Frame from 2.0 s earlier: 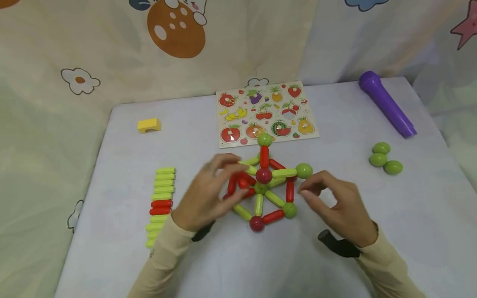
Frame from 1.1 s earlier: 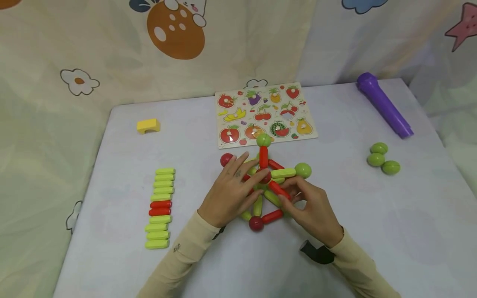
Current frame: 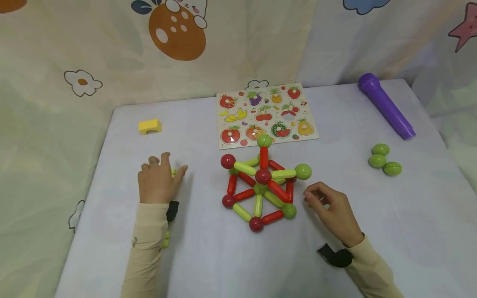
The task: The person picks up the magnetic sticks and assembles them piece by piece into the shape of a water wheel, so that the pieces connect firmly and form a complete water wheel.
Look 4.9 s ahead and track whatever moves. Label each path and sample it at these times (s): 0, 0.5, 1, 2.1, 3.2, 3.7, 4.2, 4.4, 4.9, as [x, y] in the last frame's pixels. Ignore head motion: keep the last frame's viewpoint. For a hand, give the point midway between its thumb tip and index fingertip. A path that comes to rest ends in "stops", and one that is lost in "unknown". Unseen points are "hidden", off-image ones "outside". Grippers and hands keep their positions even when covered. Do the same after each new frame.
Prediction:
lime green magnetic stick: [174, 172] [182, 164] [276, 224] [292, 208] [292, 208] hidden hidden hidden hidden
green magnetic ball: [393, 169] [393, 169] [393, 169] [393, 169] [310, 202] [296, 205] stops
left hand: [179, 162] [187, 164] [281, 214] [277, 191] [277, 187] [276, 186] [263, 181] [234, 180] [255, 226]
right hand: [307, 196] [310, 193] [280, 225] [329, 191] [314, 204] [296, 207] [305, 199] [312, 191] [294, 204]

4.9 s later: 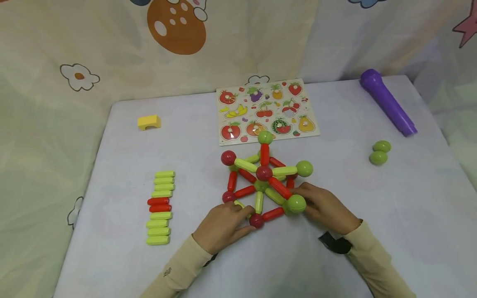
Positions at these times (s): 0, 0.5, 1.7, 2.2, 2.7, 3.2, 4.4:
red magnetic stick: [280, 188] [265, 190] [242, 184] [238, 175] stops
lime green magnetic stick: [165, 174] [165, 174] [165, 174] [165, 174] [165, 174] [165, 174] [175, 171]
green magnetic ball: [297, 204] [267, 213] [228, 199] [217, 178] [217, 182] [218, 178] [217, 176]
left hand: [256, 224] [239, 203] [232, 206] [224, 189] [227, 189] [228, 185] [179, 171]
right hand: [295, 201] [275, 220] [291, 188] [281, 210] [279, 212] stops

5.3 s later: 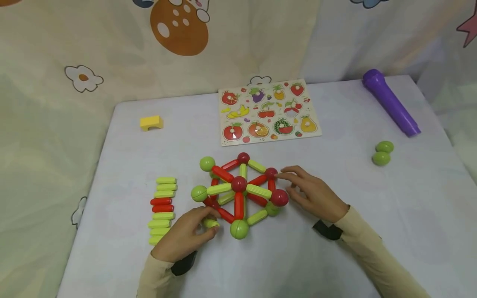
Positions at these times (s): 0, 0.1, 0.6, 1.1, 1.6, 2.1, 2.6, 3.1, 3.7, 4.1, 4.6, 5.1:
red and green magnetic wheel structure: [239, 191] [241, 188] [248, 182] stops
red magnetic stick: [222, 174] [226, 168] [239, 158] [237, 154] stops
lime green magnetic stick: [211, 223] [211, 217] [198, 180] [246, 187] [274, 169] [268, 175] stops
lime green magnetic stick: [166, 180] [166, 180] [166, 180] [166, 180] [166, 180] [166, 180] [171, 177] [247, 199] [292, 174] [287, 179] stops
green magnetic ball: [207, 164] [213, 157] [232, 144] stops
green magnetic ball: [382, 158] [382, 158] [382, 158] [382, 158] [382, 158] [382, 158] [382, 158] [382, 158] [382, 158] [382, 158] [380, 157] [325, 169]
left hand: [220, 225] [221, 219] [210, 187] [255, 190] [214, 167] [170, 173] [175, 177] [249, 199] [254, 188] [263, 190] stops
right hand: [283, 188] [278, 185] [286, 183] [252, 197] [280, 171] [278, 175] [297, 167] [275, 201] [293, 180] [296, 179] [386, 156] [332, 171]

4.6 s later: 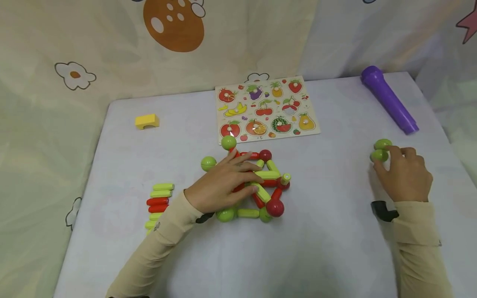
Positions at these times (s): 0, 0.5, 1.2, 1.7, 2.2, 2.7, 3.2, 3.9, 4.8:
red magnetic stick: [233, 152] [233, 152] [233, 152] [233, 152] [236, 158] [253, 152] [258, 161] stops
lime green magnetic stick: [268, 175] [268, 175] [268, 175] [268, 175] [266, 174] [257, 185] [251, 195] [248, 202] [248, 202]
lime green magnetic stick: [162, 186] [162, 186] [162, 186] [162, 186] [162, 186] [162, 186] [162, 186] [196, 180] [271, 178]
green magnetic ball: [229, 142] [229, 142] [229, 142] [229, 142] [229, 142] [261, 136] [271, 148] stops
green magnetic ball: [379, 156] [324, 168] [287, 173] [287, 173] [287, 174] [272, 201] [260, 216] stops
left hand: [261, 188] [261, 189] [261, 188] [240, 186] [227, 221] [214, 190] [180, 179] [202, 180] [204, 185]
right hand: [385, 155] [331, 170] [290, 176] [285, 182] [285, 186] [277, 216] [271, 224] [285, 203] [276, 184]

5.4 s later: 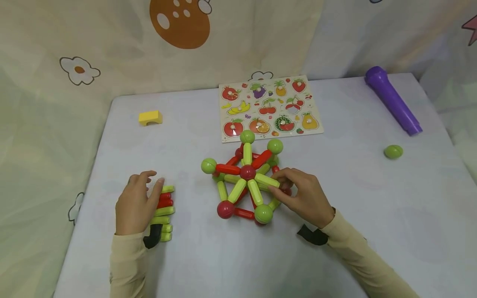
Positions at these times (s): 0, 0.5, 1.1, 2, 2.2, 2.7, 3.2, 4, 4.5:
lime green magnetic stick: [168, 190] [167, 188] [209, 198] [290, 189] [289, 190] [288, 190] [288, 190] hidden hidden
green magnetic ball: [394, 151] [394, 151] [394, 151] [394, 151] [394, 151] [377, 153] [363, 154] [289, 185] [288, 185]
left hand: [160, 178] [169, 188] [210, 197] [264, 199] [266, 198] [266, 195] [267, 192] [266, 194] [259, 193]
right hand: [273, 187] [276, 184] [283, 198] [291, 192] [290, 193] [373, 144] [360, 155] [290, 183] [272, 183]

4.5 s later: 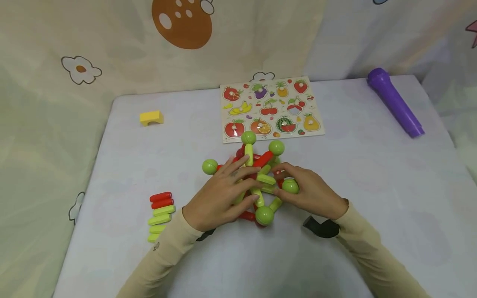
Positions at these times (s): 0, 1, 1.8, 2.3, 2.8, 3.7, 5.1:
red magnetic stick: [161, 197] [161, 197] [161, 197] [165, 193] [233, 206] [286, 165] [286, 166]
red magnetic stick: [162, 204] [162, 204] [162, 204] [162, 204] [162, 204] hidden [204, 196]
left hand: [261, 194] [273, 195] [164, 187] [168, 191] [235, 201] [195, 171] [212, 199]
right hand: [273, 184] [278, 186] [289, 194] [291, 196] [304, 187] [292, 165] [311, 184]

